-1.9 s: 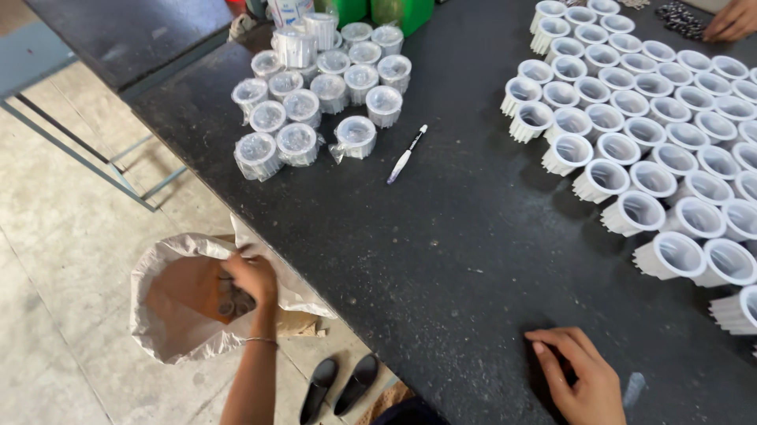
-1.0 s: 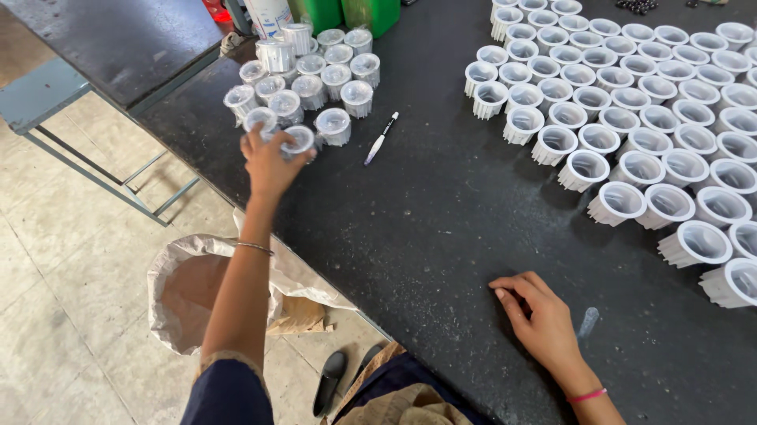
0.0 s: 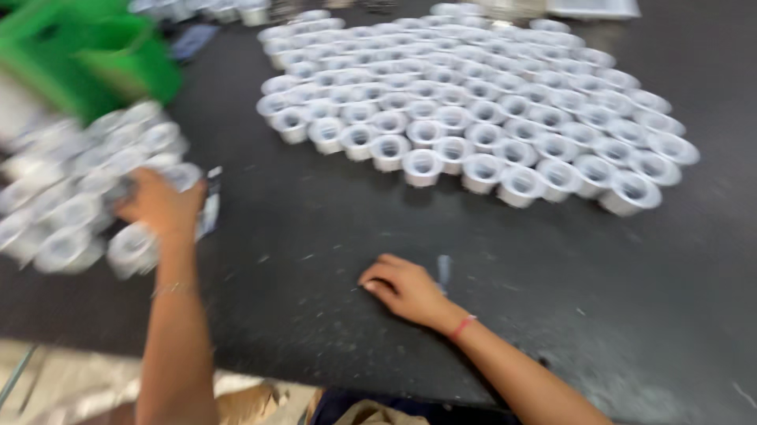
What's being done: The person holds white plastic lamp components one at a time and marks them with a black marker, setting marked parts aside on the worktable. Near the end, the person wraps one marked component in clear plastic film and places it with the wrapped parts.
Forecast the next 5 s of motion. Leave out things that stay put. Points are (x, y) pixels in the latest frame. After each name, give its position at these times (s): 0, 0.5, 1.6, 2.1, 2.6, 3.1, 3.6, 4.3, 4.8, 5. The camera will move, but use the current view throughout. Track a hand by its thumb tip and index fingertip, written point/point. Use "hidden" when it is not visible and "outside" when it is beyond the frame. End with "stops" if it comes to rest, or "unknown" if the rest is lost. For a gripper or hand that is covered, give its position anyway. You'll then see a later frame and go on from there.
white ribbed plastic lamp component: (177, 182) (420, 197) (508, 260) (504, 263) (515, 249) (416, 227) (420, 228) (415, 210) (374, 212) (363, 207)
clear plastic film wrapper: (177, 183) (454, 200) (560, 274) (555, 278) (605, 270) (456, 235) (462, 236) (434, 208) (373, 209) (369, 205)
left hand: (206, 176)/(144, 168) (327, 182)/(331, 177) (376, 230)/(377, 207) (373, 224)/(376, 210) (335, 201)/(332, 198) (318, 195)/(323, 192) (318, 194)/(323, 186) (338, 196)/(359, 193) (358, 197)/(375, 193) (352, 195)/(370, 193)
right hand: (369, 285)/(366, 282) (383, 255)/(378, 247) (401, 234)/(401, 226) (392, 239)/(392, 231) (429, 219)/(434, 213) (683, 393)/(737, 395) (680, 404)/(707, 392) outside (427, 211)/(420, 199) (395, 225)/(402, 205)

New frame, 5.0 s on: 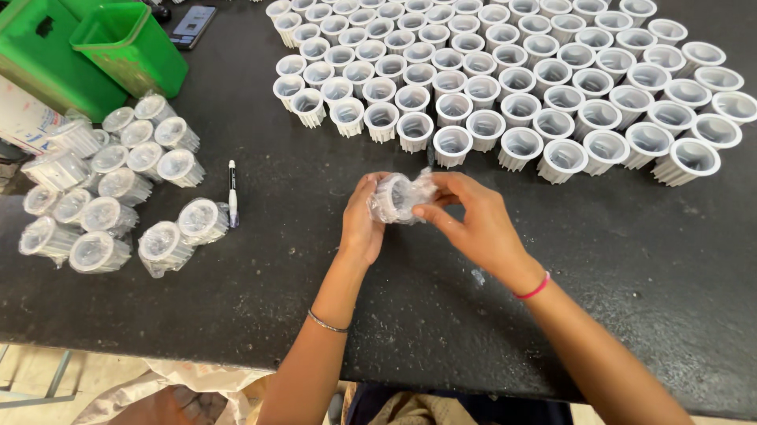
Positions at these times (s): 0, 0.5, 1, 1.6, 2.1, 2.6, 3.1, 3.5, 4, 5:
white ribbed plastic lamp component: (395, 198) (396, 208) (406, 197) (434, 180) (437, 176) (429, 191) (424, 184) (416, 187) (409, 189) (416, 190)
clear plastic film wrapper: (403, 196) (412, 209) (431, 191) (382, 185) (361, 218) (390, 243) (386, 239) (389, 236) (388, 252) (392, 253)
left hand: (371, 179)/(389, 175) (365, 178)/(397, 188) (404, 194)/(405, 175) (356, 181)/(356, 181) (341, 194)/(338, 182) (426, 212)/(409, 184) (418, 209)/(399, 177) (421, 213)/(401, 174) (385, 188)/(397, 197) (389, 189)/(399, 198)
right hand: (420, 209)/(426, 187) (442, 203)/(421, 190) (435, 209)/(433, 187) (457, 179)/(447, 178) (459, 181)/(448, 179) (448, 191)/(436, 187) (445, 190)/(434, 183) (438, 195)/(430, 186) (434, 199)/(427, 188) (442, 197)/(428, 181)

